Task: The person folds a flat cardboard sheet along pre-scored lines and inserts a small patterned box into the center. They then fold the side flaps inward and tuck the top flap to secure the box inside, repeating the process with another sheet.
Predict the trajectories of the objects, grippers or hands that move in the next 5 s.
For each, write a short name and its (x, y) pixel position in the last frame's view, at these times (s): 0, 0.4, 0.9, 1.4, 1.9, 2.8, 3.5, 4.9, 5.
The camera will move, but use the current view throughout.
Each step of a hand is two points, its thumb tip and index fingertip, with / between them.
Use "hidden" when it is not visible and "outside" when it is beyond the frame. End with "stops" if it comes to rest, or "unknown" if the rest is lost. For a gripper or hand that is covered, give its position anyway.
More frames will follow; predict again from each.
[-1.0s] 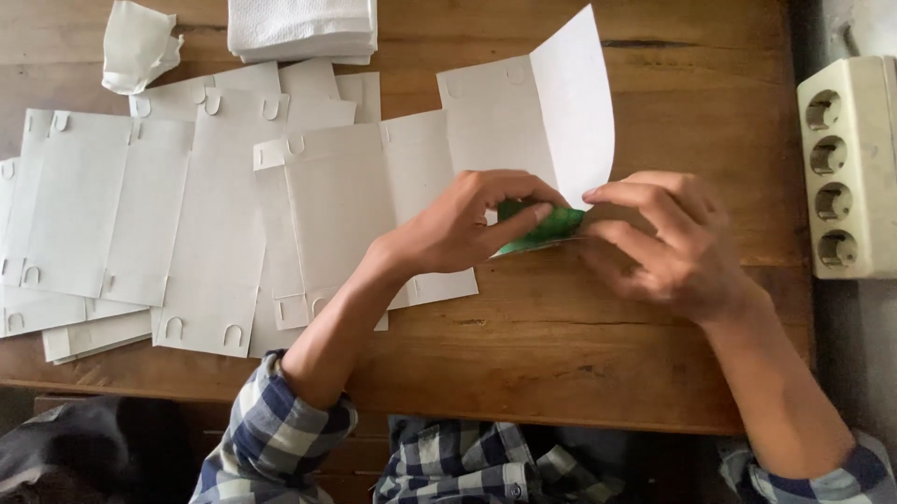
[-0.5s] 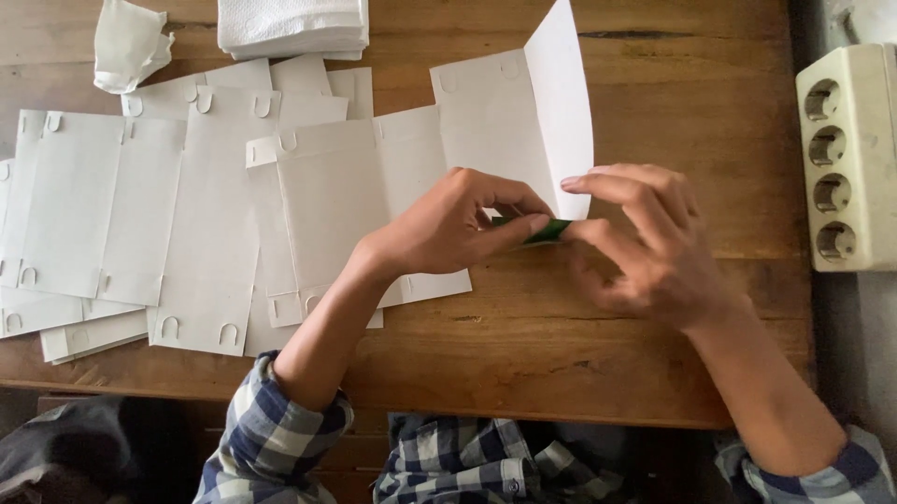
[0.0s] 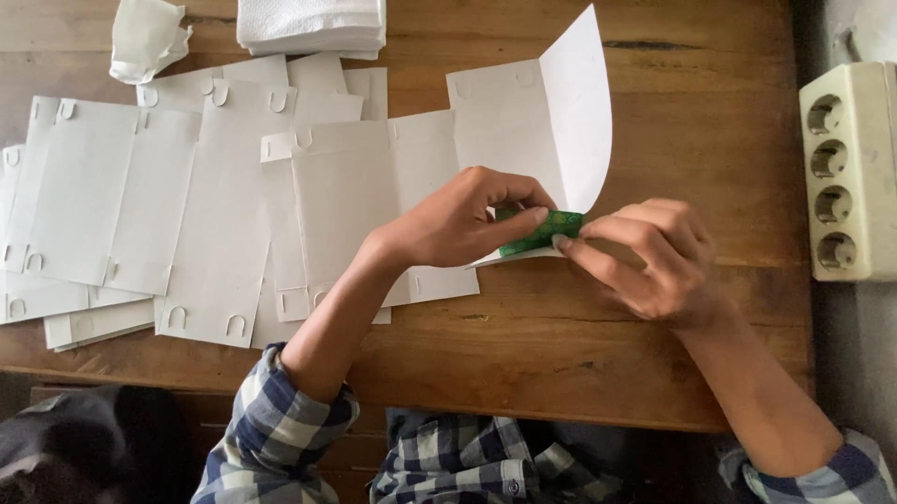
white cardboard box blank with green patterned outside: (453, 193) (449, 192) (458, 190) (462, 196) (465, 200) (459, 198) (463, 200) (471, 212) (473, 213)
left hand: (539, 213)/(553, 226) (540, 216)/(553, 213) (546, 220)/(561, 219) (545, 220)/(548, 220) (549, 224)/(555, 222) (558, 220)/(565, 222) (557, 225)/(572, 212) (579, 268)/(602, 253) (574, 271)/(591, 261)
right hand: (572, 250)/(572, 248) (583, 254)/(563, 245) (600, 279)/(558, 246) (602, 281)/(573, 247) (593, 271)/(562, 255) (573, 233)/(568, 234) (590, 229)/(579, 233) (602, 254)/(615, 241) (595, 259)/(611, 248)

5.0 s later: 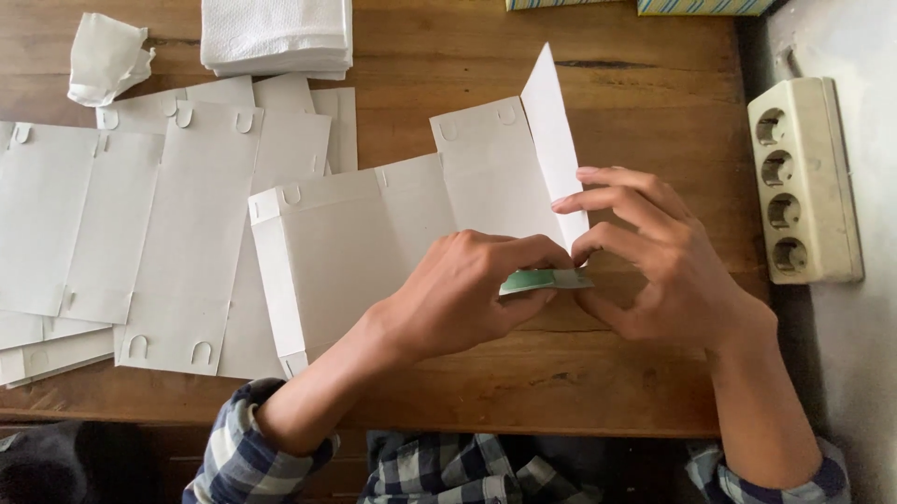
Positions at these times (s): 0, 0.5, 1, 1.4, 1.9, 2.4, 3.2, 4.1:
white cardboard box blank with green patterned outside: (442, 232) (443, 242) (451, 246) (449, 250) (450, 247) (445, 241) stops
left hand: (542, 286)/(558, 276) (566, 297)/(562, 269) (558, 294)/(561, 302) (570, 297)/(567, 312) (568, 279)/(572, 304) (566, 273)/(561, 297) (591, 314)/(579, 274) (561, 289)/(561, 286)
right hand: (561, 275)/(576, 263) (573, 297)/(577, 272) (575, 323)/(573, 300) (583, 311)/(577, 311) (575, 329)/(580, 307) (582, 319)/(583, 306) (582, 294)/(592, 289) (579, 296)/(578, 277)

